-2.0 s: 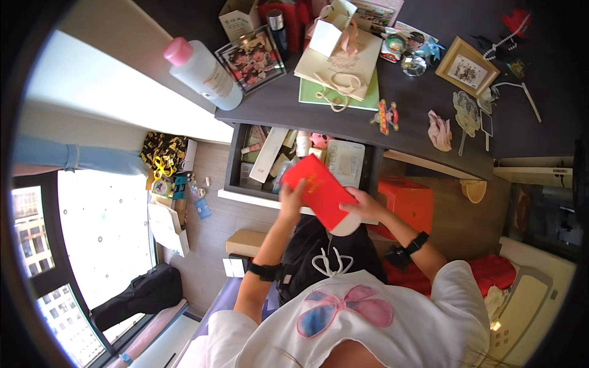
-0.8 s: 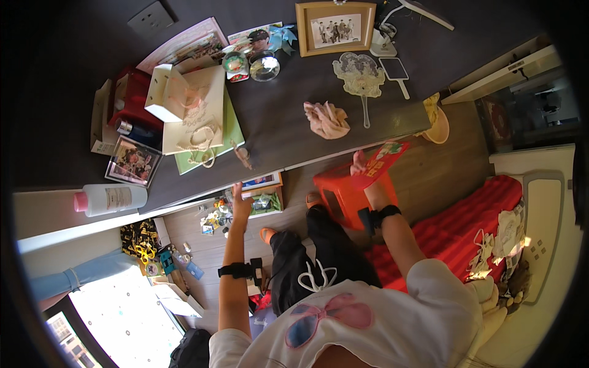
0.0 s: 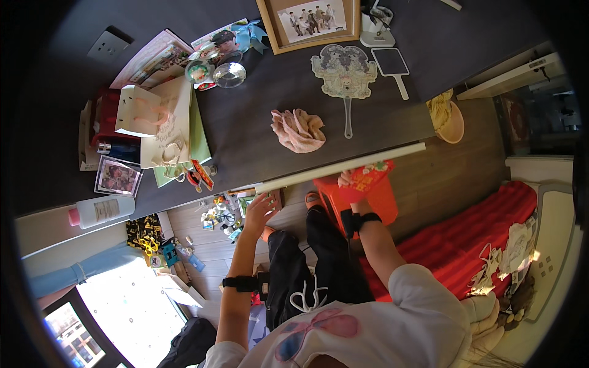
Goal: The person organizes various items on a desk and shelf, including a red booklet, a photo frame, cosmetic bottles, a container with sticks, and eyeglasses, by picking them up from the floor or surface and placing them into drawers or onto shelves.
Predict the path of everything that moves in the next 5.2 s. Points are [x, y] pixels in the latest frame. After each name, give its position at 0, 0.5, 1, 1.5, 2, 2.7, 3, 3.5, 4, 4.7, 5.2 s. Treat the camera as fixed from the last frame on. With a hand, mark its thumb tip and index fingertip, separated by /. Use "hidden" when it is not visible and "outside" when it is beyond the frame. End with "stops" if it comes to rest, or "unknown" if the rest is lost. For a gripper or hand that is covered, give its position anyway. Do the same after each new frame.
red booklet / envelopes: [366, 178] [431, 219] [324, 199] [313, 190] [307, 188] [302, 178] hidden hidden hidden hidden hidden
white-front drawer with books and papers: [341, 167] [346, 196] [350, 201] [347, 195] [347, 191] [348, 181] [345, 167] [337, 157] [333, 152] stops
left hand: [266, 200]/[267, 193] [285, 240]/[287, 234] [287, 239]/[296, 239] [294, 231]/[302, 230] [289, 226]/[299, 226] [302, 219]/[298, 219] [243, 233]/[251, 220] [209, 281]/[211, 272] [192, 275]/[196, 267] [201, 276]/[204, 269] [224, 265]/[226, 260]
right hand: [361, 165]/[351, 160] [437, 212]/[429, 209] [327, 187]/[336, 188] [323, 170]/[325, 163] [317, 179]/[326, 162] [321, 229]/[313, 222] [309, 190]/[299, 178] [282, 183]/[280, 169] [240, 154]/[247, 148] [222, 240]/[222, 237] [234, 201]/[237, 200]

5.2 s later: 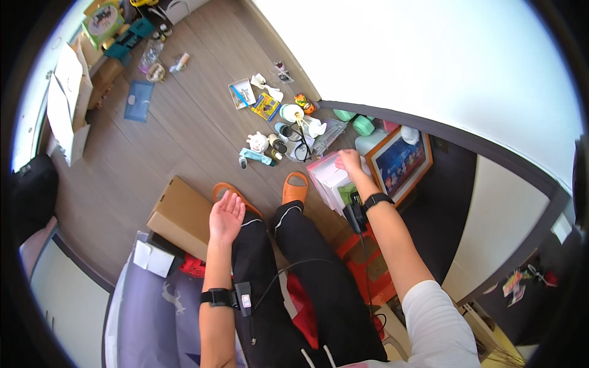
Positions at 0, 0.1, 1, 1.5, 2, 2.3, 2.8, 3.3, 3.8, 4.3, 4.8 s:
clear photo card album with beaded strap: [329, 136] [329, 136] [396, 209] [472, 366] outside [480, 362] [498, 343] [488, 344] [511, 323] [519, 270] [520, 261]
left hand: [222, 198]/[228, 191] [225, 189]/[231, 180] [339, 247]/[322, 205] outside/[473, 340] [486, 342]/[477, 339] [486, 333]/[479, 329] [501, 316]/[493, 318] [493, 319]/[484, 318] [477, 333]/[475, 324] [499, 258]/[498, 253] [492, 262]/[493, 253]
right hand: [338, 151]/[337, 152] [337, 139]/[341, 142] [406, 219]/[404, 213] outside/[479, 367] [488, 364]/[491, 355] [473, 360]/[480, 352] [494, 339]/[495, 334] [478, 339]/[480, 337] [501, 317]/[500, 316] [510, 260]/[508, 258] [512, 248]/[511, 244]

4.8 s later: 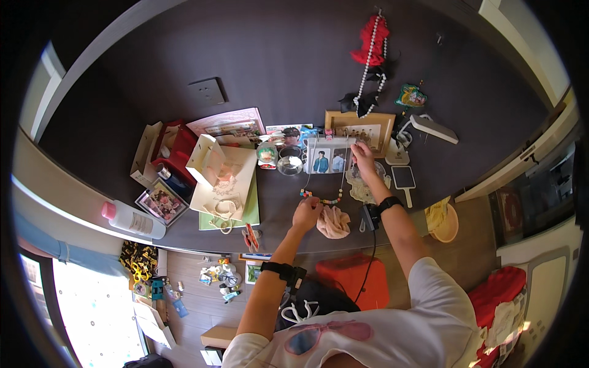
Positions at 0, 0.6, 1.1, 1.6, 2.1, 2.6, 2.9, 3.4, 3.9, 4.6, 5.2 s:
translucent ornate hand fan: [361, 187] [361, 187] [369, 181] [387, 204] [370, 207] [374, 196] [386, 194] [383, 187] [394, 187] stops
white rectangular hand mirror: [403, 177] [403, 177] [403, 177] [403, 177] [405, 178] [392, 199] [401, 203] [383, 194] [396, 193] [392, 193] hidden
left hand: [321, 206]/[317, 199] [315, 215]/[319, 209] [314, 219]/[317, 210] [362, 238]/[359, 231] [367, 235]/[370, 243] [393, 225]/[389, 233] [400, 229]/[396, 232] [388, 233]/[385, 230] [364, 244]/[361, 244] [277, 278]/[281, 277] [185, 332]/[189, 329]
right hand: [352, 144]/[352, 144] [369, 162]/[370, 159] [375, 221]/[380, 207] [380, 259]/[389, 240] [406, 201]/[414, 194] [401, 216]/[397, 225] [399, 216]/[398, 227] [384, 216]/[390, 220] [394, 210]/[399, 216] [363, 227]/[364, 225] [244, 309]/[246, 307]

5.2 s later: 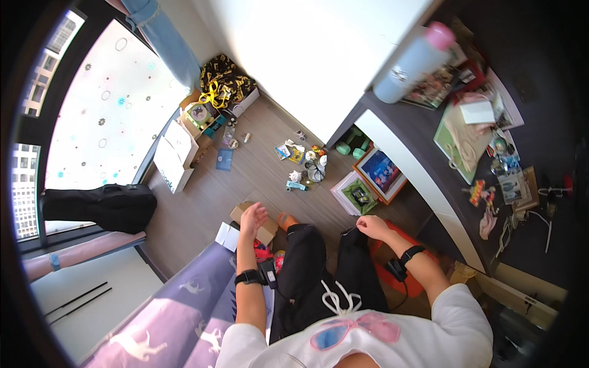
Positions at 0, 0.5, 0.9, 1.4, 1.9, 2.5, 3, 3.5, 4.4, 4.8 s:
white pump bottle: hidden [324, 160] [324, 160] [329, 157] [305, 188] [283, 201] [296, 205] [276, 203] [269, 201] [240, 196]
beige bottle with black cap: hidden [304, 173] [304, 173] [304, 173] [304, 173] [300, 175] [300, 191] [279, 198] [272, 196] [253, 186]
light blue bottle with black cap: hidden [308, 166] [308, 166] [308, 166] [308, 166] [308, 166] [308, 166] [301, 167] [288, 168] [288, 168]
left hand: [255, 205]/[260, 203] [270, 201]/[275, 200] [279, 203]/[283, 203] [284, 197]/[287, 196] [314, 197]/[306, 184] [294, 205]/[286, 200] [303, 213]/[301, 203] [289, 208]/[281, 201] [282, 206]/[274, 200] [240, 208]/[243, 189]
right hand: [359, 226]/[359, 225] [326, 185]/[332, 177] [323, 172]/[331, 164] [334, 160]/[336, 157] [312, 191]/[308, 184] [304, 177]/[304, 172] [297, 192]/[295, 187] [297, 169]/[296, 164] [291, 166]/[291, 163] [294, 170]/[291, 156]

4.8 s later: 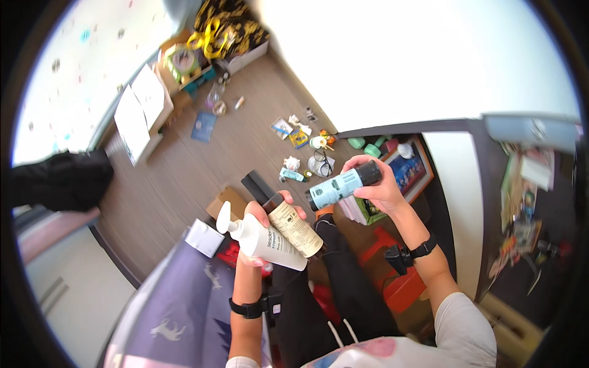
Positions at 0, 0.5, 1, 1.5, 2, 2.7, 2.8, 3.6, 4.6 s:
white pump bottle: [267, 243] [466, 367] [487, 341] [498, 313] [503, 302] [509, 297] [511, 298] [510, 309] [507, 306]
beige bottle with black cap: [285, 217] [472, 331] [484, 324] [492, 299] [497, 290] [499, 288] [501, 288] [503, 279] [504, 274]
light blue bottle with black cap: [342, 186] [494, 313] [481, 309] [491, 291] [498, 268] [507, 265] stops
left hand: [265, 266]/[266, 222] outside/[466, 340] [480, 338]/[487, 317] [490, 307]/[495, 291] [494, 303]/[499, 284] [496, 298]/[500, 282] [497, 299]/[502, 283] [493, 309]/[499, 297] [494, 304]/[499, 286]
right hand: [355, 194]/[350, 167] [496, 317]/[510, 287] [487, 310]/[488, 304] [494, 294]/[495, 295] [504, 269]/[506, 273] [507, 271]/[514, 270] [509, 273]/[515, 274] [505, 277]/[506, 281] [483, 307]/[489, 295]

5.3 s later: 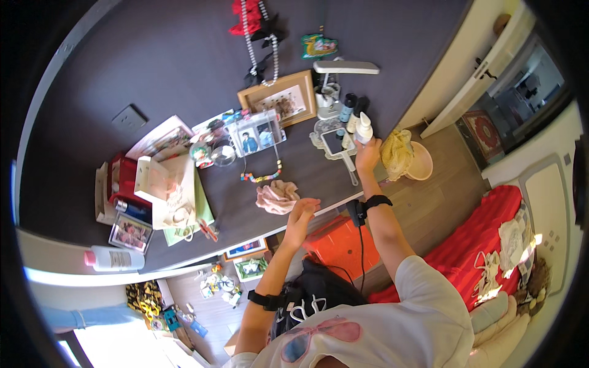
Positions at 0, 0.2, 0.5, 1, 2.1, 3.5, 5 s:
white reed diffuser with sticks: hidden hidden hidden [216, 278] [216, 278] [249, 302] [249, 312]
left hand: [311, 205]/[314, 200] [297, 215]/[304, 211] [276, 249]/[280, 243] [238, 304]/[243, 302] [238, 311]/[236, 313] [236, 306]/[228, 307] [241, 316]/[234, 318]
right hand: [357, 141]/[369, 138] [359, 138]/[368, 139] [370, 138]/[376, 144] [276, 283]/[278, 281] [223, 265]/[220, 264] [234, 305]/[226, 301] [236, 298]/[234, 296]

